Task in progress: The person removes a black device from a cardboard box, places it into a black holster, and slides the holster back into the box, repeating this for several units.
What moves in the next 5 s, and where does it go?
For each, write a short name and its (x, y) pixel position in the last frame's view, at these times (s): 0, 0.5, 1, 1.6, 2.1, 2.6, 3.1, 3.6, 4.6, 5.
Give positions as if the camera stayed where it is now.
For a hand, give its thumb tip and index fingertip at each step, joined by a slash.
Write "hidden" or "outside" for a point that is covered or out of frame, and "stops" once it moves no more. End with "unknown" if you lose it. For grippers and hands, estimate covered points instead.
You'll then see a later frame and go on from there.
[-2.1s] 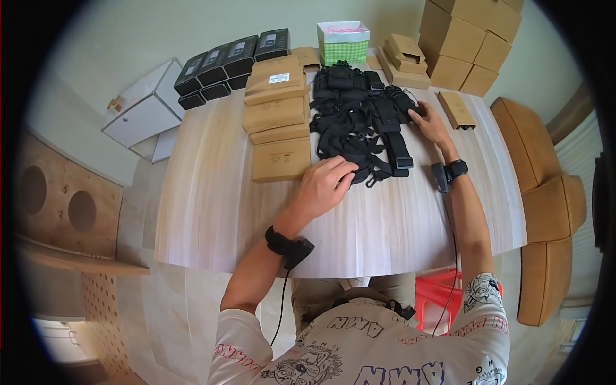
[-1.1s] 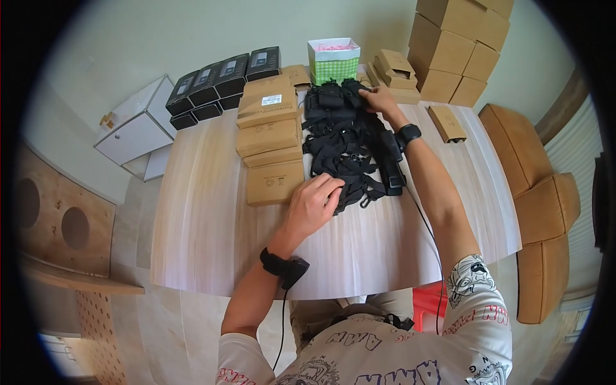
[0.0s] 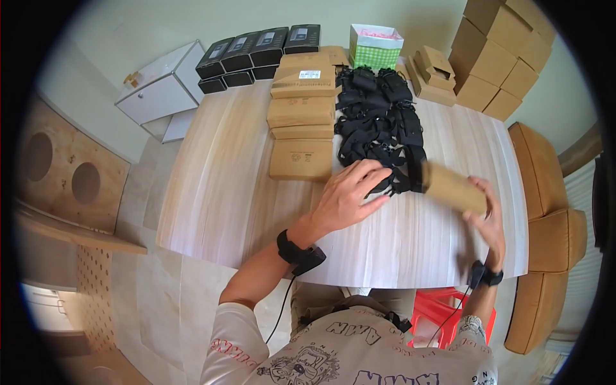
small brown cardboard box: (455, 189) (394, 239) (382, 241) (353, 233) (309, 155) (300, 149) stops
black strap with round mount: hidden (430, 240) (417, 244) (412, 230) (399, 225) (404, 211) stops
brown cardboard box with white label: (303, 75) (303, 75) (303, 75) (303, 75) (303, 75) (303, 75) (303, 75) (303, 75) (309, 66) (315, 60)
left hand: (382, 199)/(386, 175) (369, 265)/(378, 217) (372, 265)/(380, 221) (346, 255)/(350, 210) (303, 182)/(300, 139) (338, 184)/(340, 163) (386, 173)/(387, 164) (348, 142)/(347, 134) (317, 93)/(305, 59) (308, 84)/(297, 52)
right hand: (464, 212)/(471, 180) (431, 246)/(428, 233) (424, 251)/(426, 246) (420, 250)/(430, 213) (405, 245)/(415, 216) (415, 232)/(424, 198) (444, 156)/(439, 149) (443, 140)/(438, 143) stops

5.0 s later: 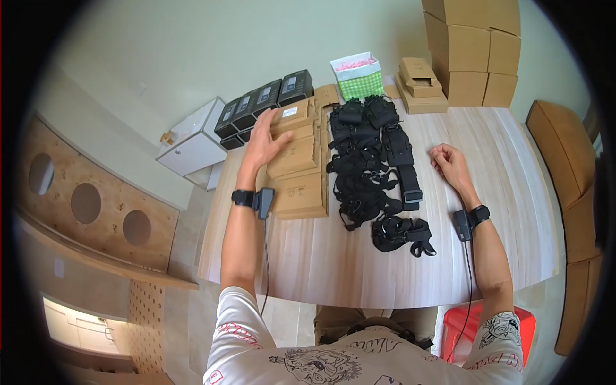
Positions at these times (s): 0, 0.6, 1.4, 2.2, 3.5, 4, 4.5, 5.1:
small brown cardboard box: (297, 193) (297, 193) (301, 201) (303, 208) (310, 238) (337, 242) (342, 258) (349, 261)
black strap with round mount: (401, 234) (401, 234) (401, 234) (401, 234) (401, 234) (395, 238) (387, 253) (391, 259)
small brown cardboard box: (294, 157) (293, 155) (290, 158) (292, 140) (287, 138) stops
left hand: (292, 136)/(278, 110) (294, 177)/(283, 148) (304, 223)/(296, 189) (293, 167)/(276, 135) (312, 256)/(306, 219) (336, 261)/(331, 222) (341, 277)/(339, 237) (351, 280)/(349, 240)
right hand: (434, 151)/(431, 156) (434, 151)/(431, 156) (434, 151)/(430, 155) (435, 152)/(430, 156) (435, 151)/(430, 152) (405, 259)/(403, 233) (379, 266)/(379, 244) (383, 259)/(383, 252)

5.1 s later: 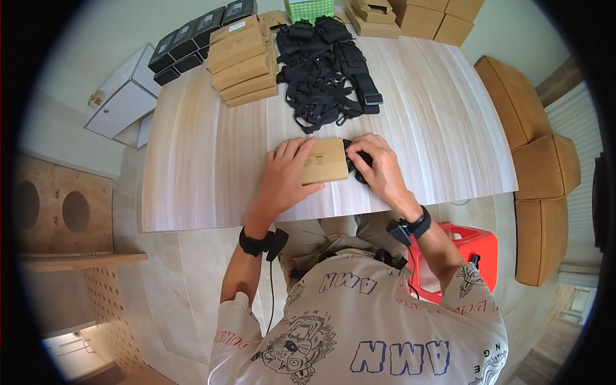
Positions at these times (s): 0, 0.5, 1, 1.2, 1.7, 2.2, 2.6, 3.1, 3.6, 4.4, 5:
small brown cardboard box: (317, 162) (313, 163) (310, 164) (311, 164) (311, 166) (307, 163) (320, 151) (416, 82) (413, 66) (426, 54) (426, 54)
black strap with round mount: (358, 161) (354, 162) (342, 161) (343, 161) hidden hidden hidden hidden hidden hidden hidden
left hand: (320, 186)/(313, 139) (316, 187)/(307, 141) (315, 190)/(307, 144) (315, 189)/(308, 144) (314, 191)/(309, 146) (312, 189)/(301, 144) (306, 166)/(278, 132) (311, 123)/(308, 98) (296, 94)/(300, 87) (295, 95)/(297, 90) (279, 89)/(281, 83)
right hand: (353, 157)/(352, 149) (369, 182)/(371, 156) (346, 166)/(340, 159) (349, 158)/(346, 141) (332, 159)/(327, 154) (350, 155)/(343, 149) (342, 157)/(351, 127) (426, 82)/(431, 81) (420, 69)/(433, 59) (439, 56)/(454, 57) (403, 72)/(403, 65)

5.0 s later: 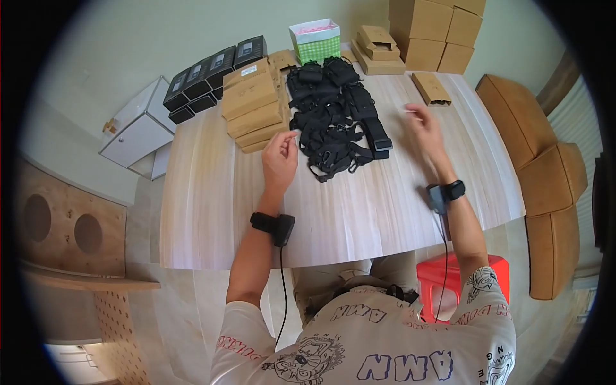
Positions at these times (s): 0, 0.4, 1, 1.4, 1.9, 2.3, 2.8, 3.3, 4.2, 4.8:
small brown cardboard box: (248, 96) (248, 96) (250, 99) (278, 133) (329, 210) (342, 215) (346, 213) (337, 215) (407, 95) (410, 89)
folded black belt with buckle: (376, 138) (377, 139) (377, 138) (384, 132) (400, 154) (378, 212) (373, 209) hidden hidden hidden
left hand: (293, 139)/(295, 133) (278, 133)/(277, 126) (259, 115)/(242, 92) (285, 159)/(269, 113) (329, 232)/(321, 188) (341, 237)/(334, 193) (344, 232)/(330, 190) (320, 226)/(297, 202) (324, 229)/(315, 209) (323, 228)/(315, 210)
right hand: (411, 115)/(410, 108) (377, 142)/(382, 124) (378, 142)/(383, 123) (392, 141)/(396, 124) (409, 167)/(406, 143) (374, 214)/(367, 200) (376, 203)/(375, 193) (370, 220)/(378, 198) (396, 114)/(419, 102) (397, 115)/(406, 103)

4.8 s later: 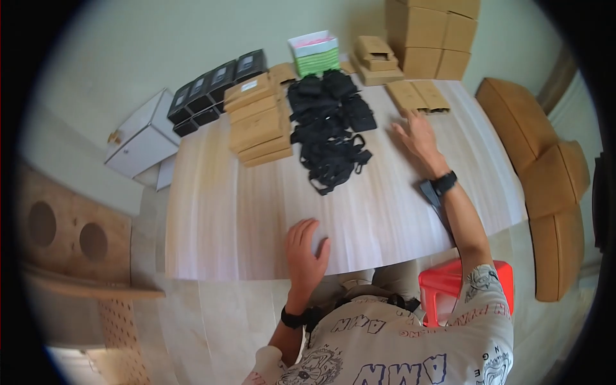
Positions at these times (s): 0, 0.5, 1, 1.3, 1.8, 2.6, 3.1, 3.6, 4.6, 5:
small brown cardboard box: (256, 128) (258, 127) (264, 145) (299, 207) (315, 207) (322, 205) (320, 203) (313, 199) (320, 203) (318, 196)
black strap bundle with clips: (332, 173) (332, 173) (341, 183) (339, 191) (346, 197) (342, 189) (341, 200) (333, 191) hidden hidden
left hand: (323, 239)/(315, 222) (263, 148)/(243, 117) (268, 171)/(245, 137) (297, 230)/(283, 189) (317, 229)/(304, 189) (324, 225)/(309, 188) (324, 223)/(307, 188) (320, 219)/(299, 187) (325, 225)/(308, 188) (304, 207)/(288, 185)
right hand: (395, 125)/(404, 113) (374, 149)/(375, 141) (359, 195)/(359, 180) (349, 204)/(345, 173) (344, 205)/(333, 187) (345, 192)/(339, 190) (345, 195)/(337, 188) (350, 189)/(341, 183) (341, 196)/(336, 181) (341, 197)/(335, 177)

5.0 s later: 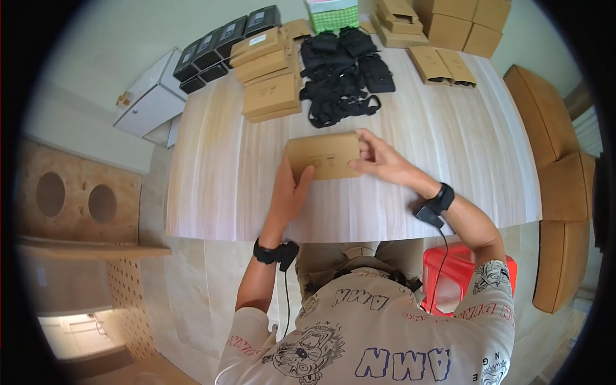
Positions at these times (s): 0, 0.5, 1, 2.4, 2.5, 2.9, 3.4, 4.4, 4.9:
brown cardboard box with white label: (255, 43) (255, 43) (255, 43) (255, 43) (255, 43) (257, 42) (330, 110) (338, 143) (343, 151)
small brown cardboard box: (323, 157) (390, 115) (472, 118) (474, 107) stops
left hand: (307, 168)/(292, 143) (313, 176)/(309, 154) (316, 181)/(313, 158) (257, 88)/(251, 69) (251, 63)/(243, 45) (263, 58)/(250, 35) (328, 136)/(320, 85) (334, 171)/(336, 120) (334, 179)/(339, 128)
right hand: (349, 161)/(345, 138) (409, 124)/(413, 106) (473, 134)/(486, 120) (391, 106)/(390, 108) (393, 105)/(390, 109) (395, 102)/(391, 106) (381, 110)/(376, 117) (372, 125)/(370, 116) (372, 127)/(366, 125)

